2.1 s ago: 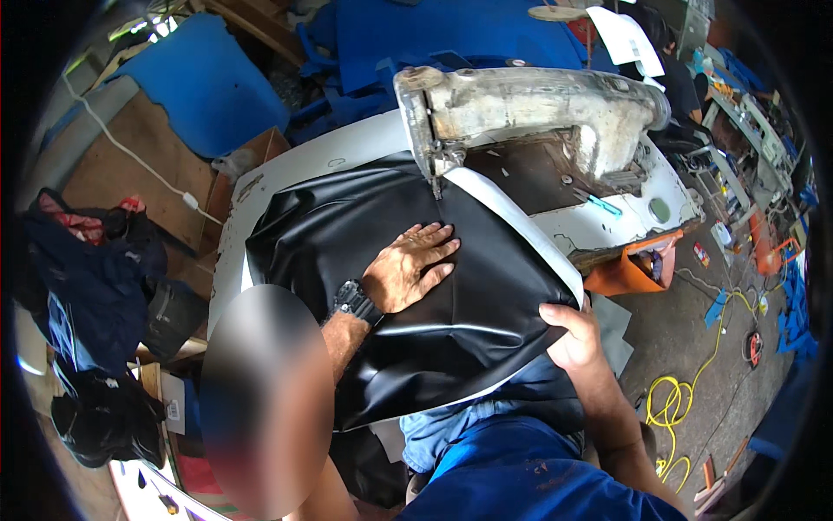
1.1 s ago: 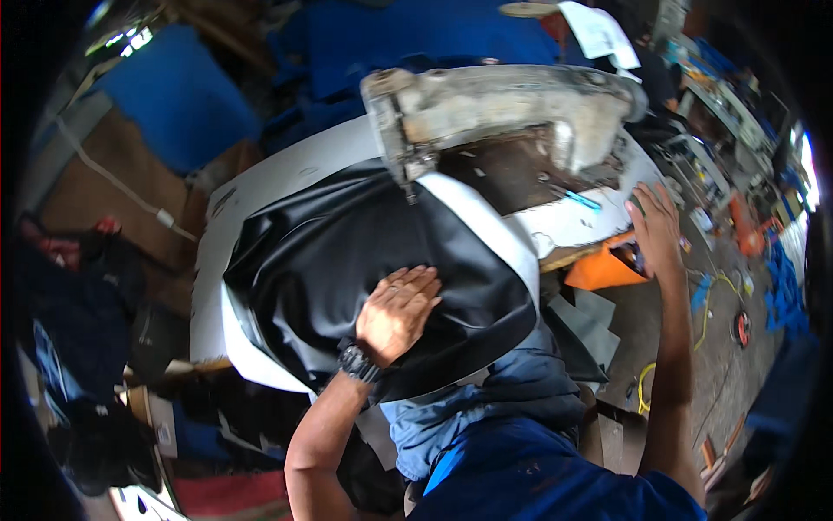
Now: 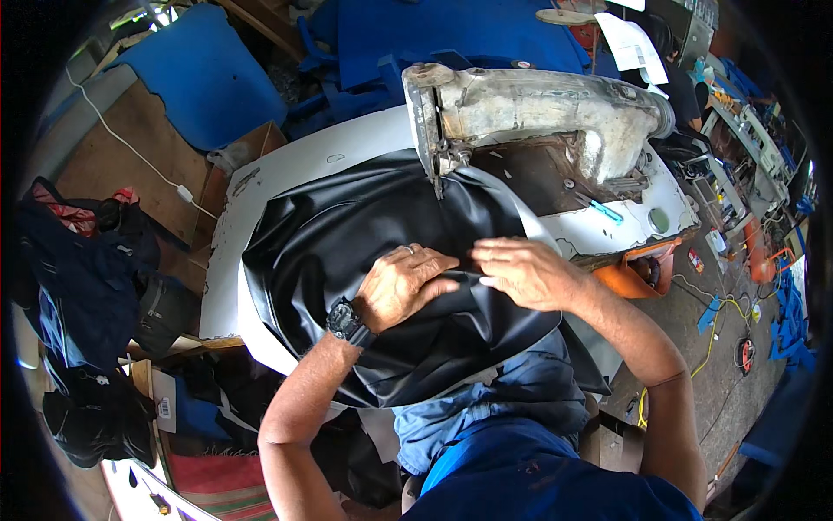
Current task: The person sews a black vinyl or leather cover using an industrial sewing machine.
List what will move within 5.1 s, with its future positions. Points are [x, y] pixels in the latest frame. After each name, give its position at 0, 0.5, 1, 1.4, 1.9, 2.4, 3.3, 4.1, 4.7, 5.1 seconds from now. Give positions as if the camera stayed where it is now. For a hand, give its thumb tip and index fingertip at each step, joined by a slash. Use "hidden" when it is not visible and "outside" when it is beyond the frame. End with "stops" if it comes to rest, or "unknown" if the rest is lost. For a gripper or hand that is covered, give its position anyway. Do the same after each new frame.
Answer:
black vinyl cover with white backing: [397, 276] [393, 264] [393, 264] [393, 260] [393, 256] [390, 253] [382, 252] [386, 253] [389, 244] [391, 254]
left hand: [450, 284]/[451, 261] [442, 301]/[451, 284] [441, 286]/[449, 269] [439, 274]/[445, 256] [437, 257]/[442, 240] [436, 243]/[441, 227] [452, 260]/[452, 222] [436, 266]/[430, 258] [433, 290]/[451, 269] [450, 305]/[456, 266]
right hand: [487, 283]/[480, 269] [491, 296]/[482, 280] [486, 282]/[477, 264] [482, 265]/[474, 249] [477, 248]/[472, 234] [474, 236]/[470, 224] [487, 241]/[473, 215] [500, 269]/[487, 256] [515, 278]/[500, 262] [519, 290]/[506, 278]

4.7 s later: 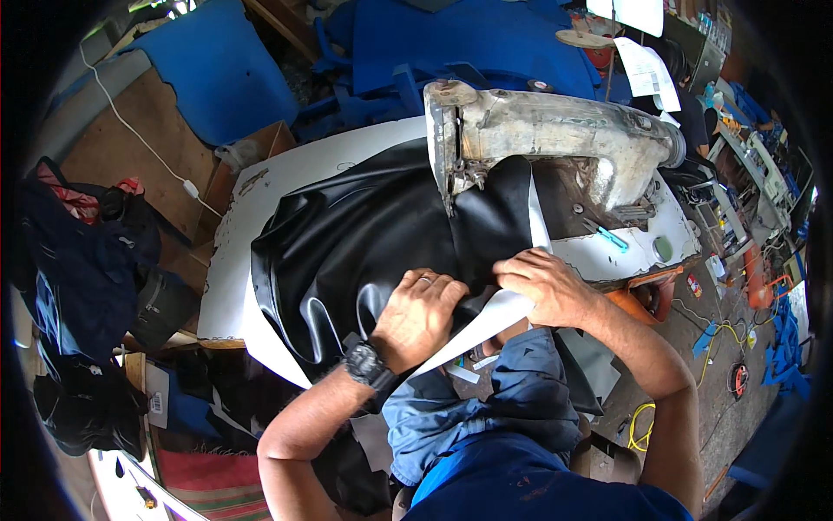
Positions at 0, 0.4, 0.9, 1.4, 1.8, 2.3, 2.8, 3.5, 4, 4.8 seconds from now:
black vinyl cover with white backing: [394, 260] [396, 270] [416, 259] [428, 245] [416, 255] [398, 262] [392, 266] [396, 265] [395, 264] [391, 259]
left hand: [437, 309]/[456, 290] [452, 324]/[460, 286] [421, 317]/[441, 285] [420, 319]/[436, 290] [426, 321]/[447, 292] [424, 319]/[454, 289] [427, 316]/[458, 297] [431, 334]/[461, 308] [430, 327]/[457, 297] [425, 302]/[451, 270]
right hand: [517, 300]/[504, 285] [521, 312]/[509, 300] [595, 284]/[613, 250] [531, 264]/[539, 252] [422, 271]/[432, 240] [476, 307]/[472, 273] [496, 306]/[491, 299] [505, 307]/[504, 295] [504, 293]/[500, 282] [496, 265]/[490, 258]

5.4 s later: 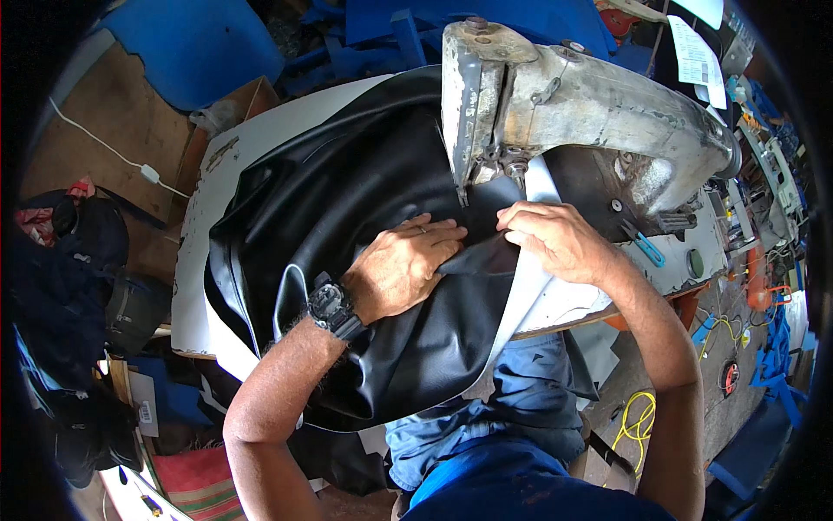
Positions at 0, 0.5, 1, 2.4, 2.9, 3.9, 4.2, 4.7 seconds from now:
black vinyl cover with white backing: [375, 254] [370, 246] [370, 249] [354, 215] [370, 209] [368, 198] stops
left hand: [430, 275]/[459, 242] [430, 249]/[455, 220] [480, 341]/[474, 275] [391, 228]/[398, 195] [432, 254]/[447, 208] [447, 277]/[461, 251] [430, 276]/[460, 254] [434, 279]/[459, 255]
right hand: [514, 240]/[509, 230] [509, 219]/[504, 208] [537, 295]/[515, 278] [474, 242]/[472, 214] [483, 243]/[474, 226] [510, 284]/[487, 258] [509, 280]/[483, 254] [502, 275]/[489, 265]

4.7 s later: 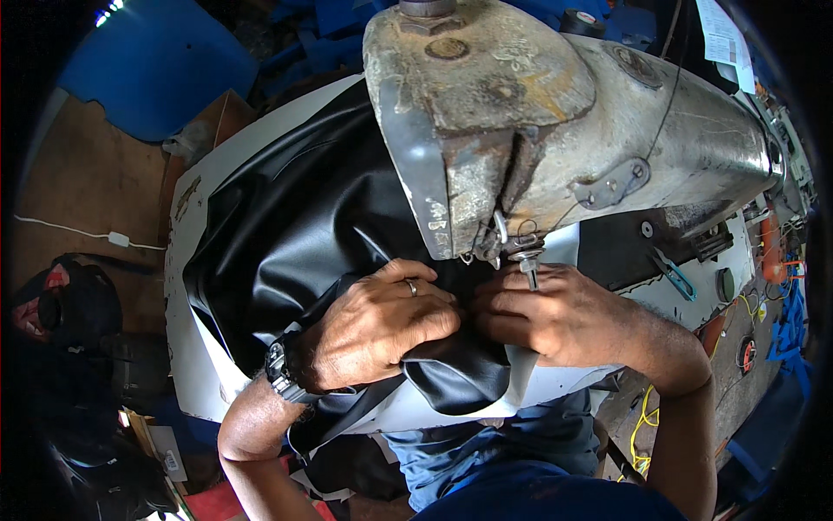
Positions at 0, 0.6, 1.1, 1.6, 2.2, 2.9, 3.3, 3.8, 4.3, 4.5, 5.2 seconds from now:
black vinyl cover with white backing: [338, 263] [337, 263] [339, 256] [342, 254] [337, 257] [336, 256] [337, 253] [337, 260] [336, 278] [339, 278] [343, 304]
left hand: [428, 345]/[455, 323] [418, 333]/[454, 313] [415, 316]/[448, 297] [417, 317]/[443, 299] [416, 315]/[442, 302] [433, 309]/[446, 295] [433, 305]/[443, 290] [434, 319]/[449, 295] [427, 328]/[450, 290] [433, 325]/[455, 282] [473, 356]/[471, 302]
right hand: [508, 336]/[492, 326] [511, 327]/[492, 320] [507, 308]/[479, 295] [497, 311]/[477, 299] [500, 308]/[478, 294] [494, 305]/[472, 291] [497, 295]/[475, 285] [500, 296]/[482, 289] [507, 284]/[483, 277] [513, 274]/[486, 270] [520, 279]/[496, 272]

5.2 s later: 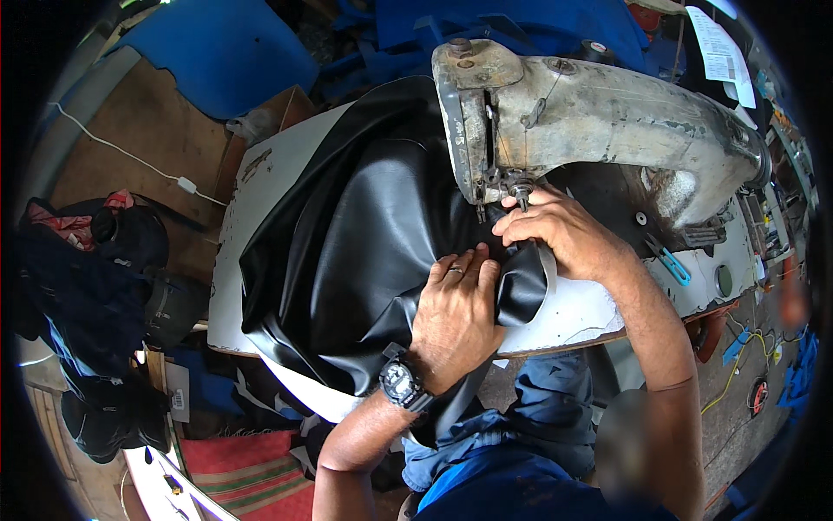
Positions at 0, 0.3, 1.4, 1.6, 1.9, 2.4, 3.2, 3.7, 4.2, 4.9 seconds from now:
black vinyl cover with white backing: [387, 250] [388, 255] [403, 279] [412, 303] [419, 315] [445, 293] [450, 288] [429, 282] [423, 298] [416, 277]
left hand: [487, 312]/[489, 262] [498, 309]/[496, 255] [386, 302]/[371, 267] [399, 339]/[371, 304] [381, 304]/[352, 302] [483, 266]/[480, 230] [477, 342]/[500, 316] [486, 343]/[504, 321] [470, 332]/[487, 315] [467, 349]/[490, 329]
right hand: [531, 250]/[511, 240] [536, 247]/[519, 235] [523, 398]/[508, 354] [515, 374]/[498, 346] [534, 396]/[531, 374] [596, 380]/[599, 329] [709, 287]/[717, 274] [487, 294]/[485, 246] [531, 345]/[521, 305] [540, 350]/[532, 332]

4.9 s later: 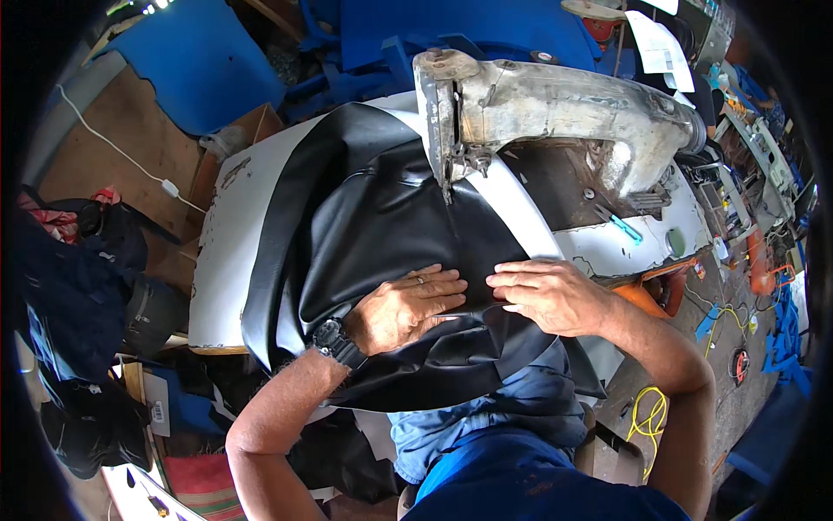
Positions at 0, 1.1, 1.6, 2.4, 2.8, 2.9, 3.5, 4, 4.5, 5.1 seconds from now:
black vinyl cover with white backing: [393, 258] [392, 256] [393, 252] [389, 237] [381, 233] [384, 233] [386, 243] [388, 240] [391, 242] [393, 249]
light blue thread snips: [621, 225] [621, 225] [621, 225] [621, 225] [621, 225] [621, 225] [621, 225] [621, 225] [622, 222] [476, 260]
left hand: [445, 321]/[464, 299] [451, 301]/[457, 276] [450, 277]/[454, 253] [441, 244]/[445, 220] [436, 236]/[440, 212] [428, 239]/[433, 206] [410, 327]/[421, 317] [442, 287]/[431, 263] [445, 263]/[440, 259] [433, 258]/[428, 258]
right hand: [512, 314]/[502, 300] [508, 286]/[498, 273] [505, 262]/[499, 251] [497, 227]/[488, 221] [495, 222]/[479, 211] [503, 231]/[493, 209] [535, 307]/[526, 296] [583, 284]/[580, 255] [619, 229]/[611, 208] [471, 270]/[477, 260]

